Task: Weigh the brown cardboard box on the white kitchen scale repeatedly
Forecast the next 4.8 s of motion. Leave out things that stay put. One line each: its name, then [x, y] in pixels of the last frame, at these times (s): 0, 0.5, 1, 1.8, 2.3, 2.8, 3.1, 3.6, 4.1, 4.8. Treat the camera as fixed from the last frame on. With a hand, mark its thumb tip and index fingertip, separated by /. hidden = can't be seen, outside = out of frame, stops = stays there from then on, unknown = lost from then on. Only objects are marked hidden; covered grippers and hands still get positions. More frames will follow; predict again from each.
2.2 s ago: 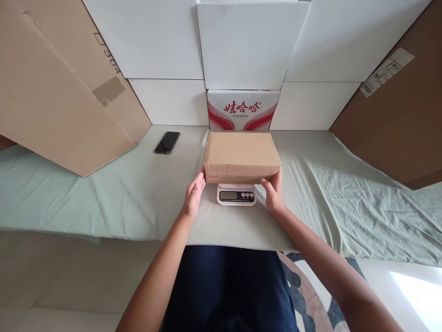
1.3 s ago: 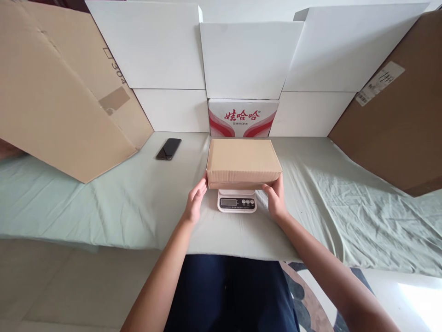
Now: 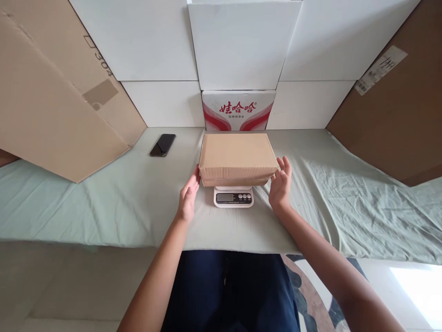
small brown cardboard box: [238, 160] [238, 160] [238, 160] [238, 160] [234, 146] [234, 140] stops
right hand: [280, 170]/[283, 157] [281, 170]/[281, 160] [280, 169]/[280, 160] [276, 168]/[277, 161] [259, 164]/[262, 145] [250, 151]/[255, 134] [267, 145]/[278, 134] [273, 145]/[278, 137] [272, 145]/[275, 137] [254, 149]/[252, 140]

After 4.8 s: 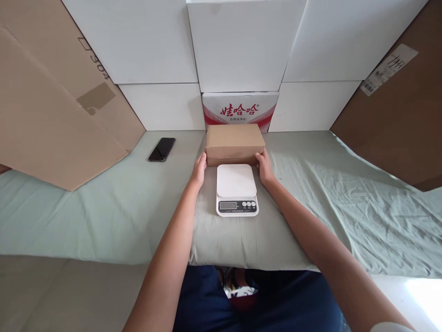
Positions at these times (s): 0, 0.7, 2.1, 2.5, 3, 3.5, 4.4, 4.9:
small brown cardboard box: [235, 145] [242, 157] [241, 166] [241, 166] [241, 166] [241, 166] [234, 139] [234, 144]
left hand: [203, 151]/[209, 147] [207, 187]/[209, 165] [177, 193]/[187, 169] [179, 194]/[193, 170] [184, 195]/[196, 170] [187, 196]/[197, 171] [211, 152]/[211, 140] [194, 152]/[191, 146]
right hand: [257, 154]/[255, 144] [263, 184]/[276, 158] [295, 177]/[296, 166] [290, 176]/[291, 166] [285, 176]/[286, 166] [283, 176]/[283, 166] [252, 152]/[264, 132] [262, 152]/[266, 144]

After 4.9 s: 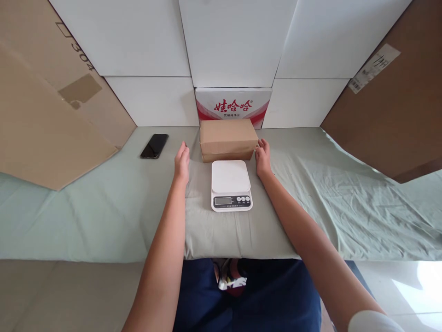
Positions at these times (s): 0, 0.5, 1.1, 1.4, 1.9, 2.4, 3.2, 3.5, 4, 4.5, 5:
small brown cardboard box: [229, 140] [229, 139] [230, 139] [229, 137] [236, 154] [235, 161] [234, 160] [234, 160] [234, 160] [235, 160] [236, 130]
left hand: [188, 148]/[185, 142] [205, 151]/[206, 141] [210, 153]/[212, 144] [193, 148]/[204, 143] [182, 193]/[199, 167] [186, 190]/[198, 168] [161, 186]/[175, 163] [164, 186]/[178, 164] [166, 186]/[180, 164] [181, 191]/[193, 167] [191, 140]/[204, 131]
right hand: [255, 148]/[260, 140] [248, 151]/[255, 136] [247, 152]/[247, 144] [248, 154]/[247, 141] [259, 180]/[262, 165] [257, 186]/[259, 168] [295, 171]/[295, 159] [289, 171]/[289, 162] [282, 172]/[282, 161] [269, 178]/[270, 164] [253, 151]/[262, 141]

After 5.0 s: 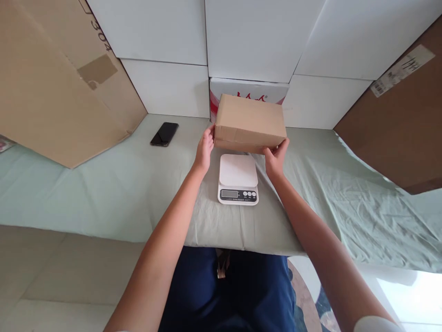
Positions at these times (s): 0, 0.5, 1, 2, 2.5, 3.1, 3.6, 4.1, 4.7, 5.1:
small brown cardboard box: [249, 125] [243, 135] [243, 135] [242, 134] [246, 125] [246, 154] stops
left hand: [205, 131]/[217, 123] [198, 136]/[206, 129] [181, 136]/[185, 127] unknown
right hand: [264, 148]/[274, 139] [266, 148]/[273, 139] [284, 145]/[291, 139] [255, 148]/[259, 138] [260, 151]/[267, 134] [266, 178]/[270, 164] [266, 178]/[271, 162] [296, 168]/[299, 159] [292, 165]/[289, 165] [292, 163]/[287, 166]

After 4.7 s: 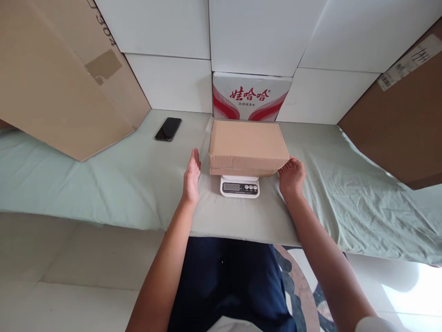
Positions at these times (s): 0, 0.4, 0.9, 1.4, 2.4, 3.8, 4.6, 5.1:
small brown cardboard box: [247, 148] [247, 148] [247, 148] [247, 149] [241, 128] [241, 128] [243, 129] [246, 129]
left hand: [191, 165]/[197, 148] [193, 165]/[200, 148] [196, 166]/[203, 150] [201, 168]/[210, 153] [198, 126]/[198, 121] [206, 128]/[214, 124] [213, 129]/[220, 127] [213, 130]/[220, 128]
right hand: [293, 159]/[290, 160] [293, 157]/[288, 160] [286, 161]/[283, 159] [276, 166]/[272, 159] [277, 132]/[277, 127] [270, 134]/[266, 130] stops

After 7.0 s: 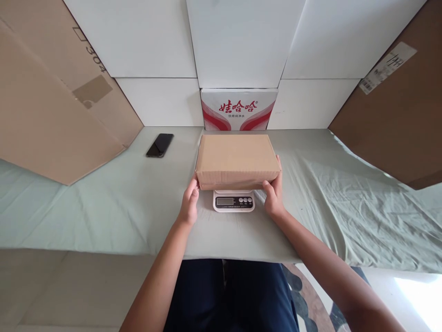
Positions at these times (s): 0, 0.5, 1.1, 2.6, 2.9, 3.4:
small brown cardboard box: [238, 162] [237, 162] [237, 162] [240, 146] [236, 137] [235, 140]
left hand: [195, 188]/[202, 168] [177, 185]/[182, 163] [180, 183]/[188, 163] [195, 163]/[205, 151] [201, 143]/[210, 139] [185, 142]/[196, 139]
right hand: [263, 181]/[275, 157] [300, 167]/[295, 156] [289, 167]/[282, 162] [265, 163]/[270, 145] [258, 144]/[259, 133] [277, 139]/[273, 135]

